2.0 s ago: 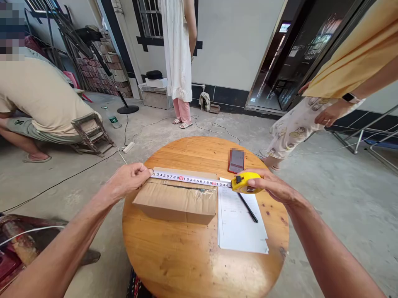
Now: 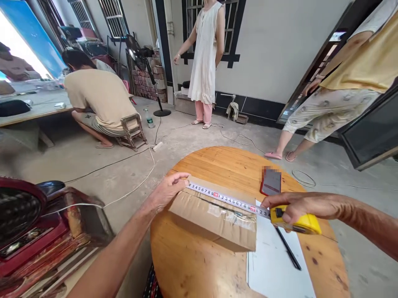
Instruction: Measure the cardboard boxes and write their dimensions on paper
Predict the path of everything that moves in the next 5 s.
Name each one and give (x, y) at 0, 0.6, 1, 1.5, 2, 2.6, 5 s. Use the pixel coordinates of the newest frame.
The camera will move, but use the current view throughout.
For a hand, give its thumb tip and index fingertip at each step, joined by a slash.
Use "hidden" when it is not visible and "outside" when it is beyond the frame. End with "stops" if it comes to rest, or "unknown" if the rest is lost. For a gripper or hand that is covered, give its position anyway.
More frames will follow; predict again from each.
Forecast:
yellow tape measure: (295, 219) (298, 222) (346, 284) outside outside outside hidden
left hand: (190, 181)/(189, 177) (177, 187)/(183, 167) (187, 214)/(188, 175) (192, 223)/(184, 185) (192, 220)/(185, 185) (190, 232)/(184, 187) (185, 218)/(181, 187)
right hand: (286, 222)/(262, 216) (288, 221)/(266, 216) (330, 265)/(289, 244) outside outside outside unknown

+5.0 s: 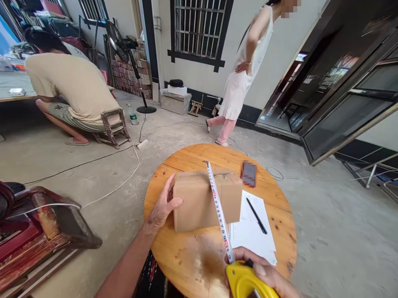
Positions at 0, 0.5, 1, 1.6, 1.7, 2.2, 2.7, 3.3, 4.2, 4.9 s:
yellow tape measure: hidden hidden (232, 287) outside outside outside outside outside (239, 284) (201, 286)
left hand: (182, 198)/(174, 176) (174, 191)/(175, 181) (179, 220)/(173, 195) (182, 220)/(174, 196) (182, 220)/(174, 197) (180, 221)/(173, 199) (159, 239)/(159, 220) (202, 265)/(200, 260) (201, 268)/(204, 252) (195, 267)/(200, 253)

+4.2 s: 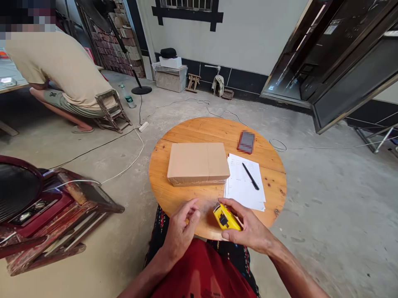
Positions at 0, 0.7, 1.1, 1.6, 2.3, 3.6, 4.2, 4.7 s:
yellow tape measure: (226, 218) (197, 221) (166, 195) (177, 182) (204, 141) (182, 143) stops
brown cardboard box: (198, 164) (198, 164) (198, 164) (198, 164) (202, 151) (182, 152) stops
black pen: (251, 175) (251, 175) (251, 175) (251, 176) (251, 176) (266, 178) (266, 192) (298, 219)
stack of white paper sheets: (244, 182) (244, 182) (244, 182) (244, 182) (244, 182) (249, 182) (236, 194) (235, 194)
left hand: (197, 210)/(200, 201) (192, 210)/(197, 203) (164, 187)/(165, 182) (179, 175)/(179, 171) (210, 147)/(207, 138) (232, 207)/(235, 192) (220, 213)/(223, 204) (224, 223)/(223, 202)
right hand: (223, 235)/(217, 202) (210, 217)/(212, 194) (217, 180)/(221, 159) (232, 166)/(235, 154) (253, 180)/(253, 179) (269, 183)/(267, 185) (268, 201)/(265, 197) (296, 219)/(292, 213)

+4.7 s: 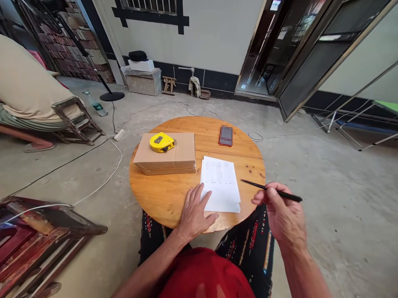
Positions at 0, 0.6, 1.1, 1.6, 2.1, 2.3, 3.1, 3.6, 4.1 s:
black pen: (272, 191) (248, 175) (250, 175) (242, 175) (236, 177) (234, 170) (227, 170) stops
left hand: (214, 213)/(211, 194) (215, 208)/(214, 194) (206, 206)/(208, 189) (211, 193)/(215, 186) (212, 195)/(215, 186) (211, 190)/(215, 185) (212, 188)/(214, 180) stops
right hand: (270, 191)/(267, 187) (241, 170)/(237, 170) (240, 170)/(238, 168) (234, 173)/(231, 170) (226, 174)/(223, 175) (222, 167)/(221, 170) (216, 168)/(214, 171) stops

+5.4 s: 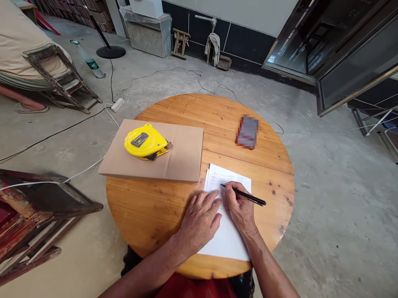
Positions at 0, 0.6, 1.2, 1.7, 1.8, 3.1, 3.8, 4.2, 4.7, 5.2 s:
black pen: (243, 195) (245, 194) (244, 194) (242, 194) (242, 195) (237, 224) (280, 220) (265, 224) (244, 233) (240, 237)
left hand: (218, 213)/(222, 202) (218, 213)/(223, 202) (218, 212)/(222, 201) (218, 211)/(223, 201) (218, 211)/(223, 201) (242, 220)/(249, 227) (225, 210)/(232, 215) (237, 224)/(239, 224) (247, 217)/(252, 224) (246, 223)/(246, 234)
right hand: (228, 186)/(224, 187) (228, 186)/(224, 188) (229, 186)/(225, 187) (227, 187)/(224, 187) (227, 186)/(224, 186) (241, 224)/(238, 225) (266, 217)/(261, 227) (248, 226)/(247, 236) (237, 236)/(239, 246) (236, 238)/(236, 242)

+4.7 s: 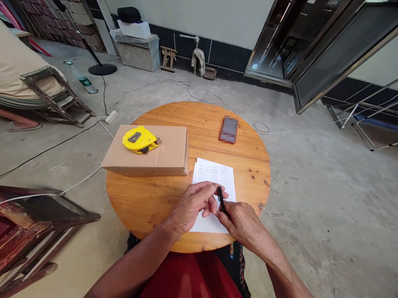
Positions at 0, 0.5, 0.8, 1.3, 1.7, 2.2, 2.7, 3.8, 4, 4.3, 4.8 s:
black pen: (222, 204) (220, 208) (220, 205) (221, 208) (220, 205) (219, 208) (237, 200) (238, 199) (238, 199) (233, 209) (219, 216)
left hand: (218, 185)/(225, 193) (218, 190)/(221, 200) (212, 181)/(222, 197) (220, 191)/(222, 202) (211, 180)/(220, 198) (217, 193)/(220, 200) (201, 175)/(216, 183) (234, 225)/(232, 228) (233, 228)/(232, 229) (219, 216)/(220, 213) (223, 199)/(224, 213)
right hand: (219, 211)/(222, 219) (219, 213)/(221, 217) (216, 215)/(219, 223) (217, 214)/(223, 223) (216, 216)/(225, 227) (218, 215)/(224, 224) (227, 200)/(228, 214) (233, 193)/(229, 208) (232, 195)/(230, 210) (223, 212)/(225, 224) (213, 224)/(216, 229)

